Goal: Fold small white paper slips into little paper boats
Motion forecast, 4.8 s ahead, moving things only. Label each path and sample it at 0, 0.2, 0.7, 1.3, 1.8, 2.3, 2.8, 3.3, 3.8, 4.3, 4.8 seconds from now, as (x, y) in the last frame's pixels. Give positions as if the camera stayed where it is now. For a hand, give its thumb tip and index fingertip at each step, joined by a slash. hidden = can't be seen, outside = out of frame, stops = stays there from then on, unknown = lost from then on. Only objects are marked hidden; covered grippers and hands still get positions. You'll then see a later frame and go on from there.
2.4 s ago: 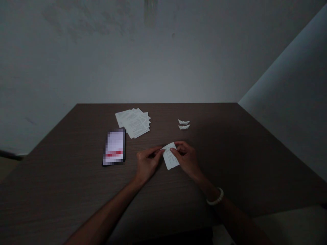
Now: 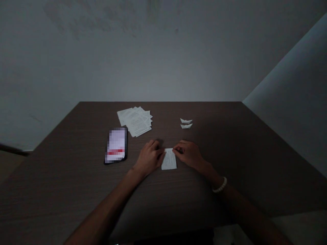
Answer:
small white paper slip: (169, 159) (169, 159) (169, 158) (169, 159) (169, 158) (170, 158) (176, 158) stops
left hand: (165, 153)/(165, 153) (166, 155)/(164, 153) (166, 155)/(164, 152) (166, 154)/(164, 151) (166, 154)/(164, 151) (166, 154)/(163, 153) (171, 166)/(169, 167) (171, 162)/(168, 160) stops
right hand: (174, 150)/(174, 151) (175, 150)/(173, 151) (176, 154)/(174, 154) (178, 160)/(176, 162) (180, 167)/(178, 170) (179, 170)/(178, 171) (182, 152)/(182, 153) (181, 148)/(180, 149) (172, 149)/(174, 148) (176, 149)/(176, 147) (185, 146)/(185, 145)

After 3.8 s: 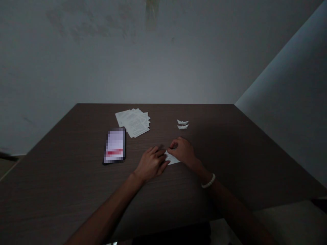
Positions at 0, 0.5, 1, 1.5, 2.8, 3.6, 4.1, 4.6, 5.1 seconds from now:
left hand: (168, 162)/(166, 160) (168, 162)/(166, 160) (168, 161)/(166, 159) (169, 162)/(169, 160) (168, 167)/(165, 170) (168, 161)/(167, 157) (168, 161)/(167, 157) (167, 159)/(166, 153) (165, 157)/(164, 154)
right hand: (170, 149)/(172, 148) (173, 149)/(174, 147) (182, 146)/(182, 145) (175, 149)/(175, 148) (172, 148)/(174, 145) (174, 147)/(175, 147) (172, 148)/(173, 147) (177, 149)/(177, 146) (174, 156)/(175, 150)

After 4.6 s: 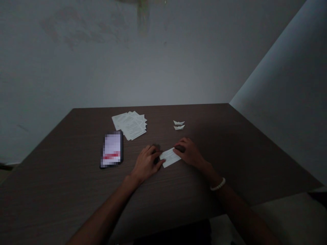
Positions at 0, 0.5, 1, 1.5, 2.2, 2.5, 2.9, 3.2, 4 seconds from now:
small white paper slip: (170, 157) (169, 158) (169, 161) (164, 161) (167, 154) (164, 153) (164, 150) stops
left hand: (164, 160)/(163, 154) (163, 159)/(161, 155) (163, 157)/(163, 151) (159, 155)/(161, 157) (157, 152)/(158, 149) (160, 154)/(160, 154) (159, 155)/(161, 155) (158, 154)/(159, 154) (162, 160)/(164, 160)
right hand: (175, 150)/(175, 147) (171, 157)/(173, 151) (170, 156)/(170, 154) (163, 155)/(163, 156) (170, 150)/(169, 151) (167, 151)/(165, 151) (174, 150)/(172, 151) (180, 147)/(177, 147) (171, 149)/(170, 150)

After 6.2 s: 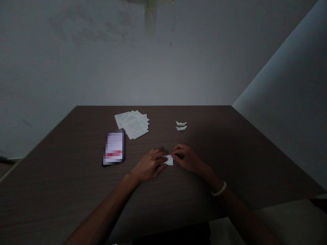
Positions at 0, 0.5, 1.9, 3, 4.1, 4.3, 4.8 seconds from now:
left hand: (166, 166)/(169, 161) (167, 166)/(169, 162) (165, 166)/(168, 165) (163, 153)/(165, 154) (164, 153)/(164, 149) (164, 153)/(165, 151) (164, 154)/(165, 157)
right hand: (173, 156)/(171, 157) (172, 157)/(171, 157) (172, 158)/(171, 158) (169, 149)/(167, 149) (168, 151)/(166, 152) (167, 151)/(166, 153) (167, 152)/(166, 155)

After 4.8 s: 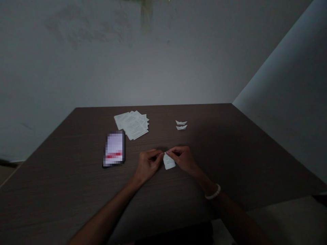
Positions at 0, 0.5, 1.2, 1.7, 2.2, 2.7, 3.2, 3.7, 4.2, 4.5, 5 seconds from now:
right hand: (167, 152)/(166, 155) (169, 151)/(168, 154) (168, 152)/(168, 155) (167, 152)/(166, 155) (169, 155)/(168, 157) (168, 154)/(167, 154) (167, 155)/(167, 154) (168, 155)/(169, 155) (173, 157)/(171, 157) (168, 152)/(171, 154) (169, 152)/(169, 152)

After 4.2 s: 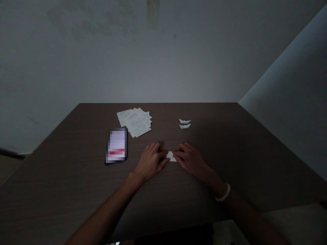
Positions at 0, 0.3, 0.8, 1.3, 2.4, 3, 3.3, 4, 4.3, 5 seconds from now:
left hand: (169, 159)/(168, 154) (167, 158)/(169, 153) (167, 158)/(168, 155) (167, 157)/(168, 153) (169, 159)/(168, 156) (172, 162)/(175, 152) (169, 164)/(174, 154) (169, 166)/(172, 160) stops
right hand: (175, 156)/(173, 155) (170, 150)/(173, 153) (171, 151)/(172, 151) (176, 151)/(176, 151) (177, 154)/(174, 152) (178, 150)/(174, 149) (177, 150)/(174, 148) (174, 153)/(174, 149) (173, 153)/(174, 148) (177, 145)/(177, 145)

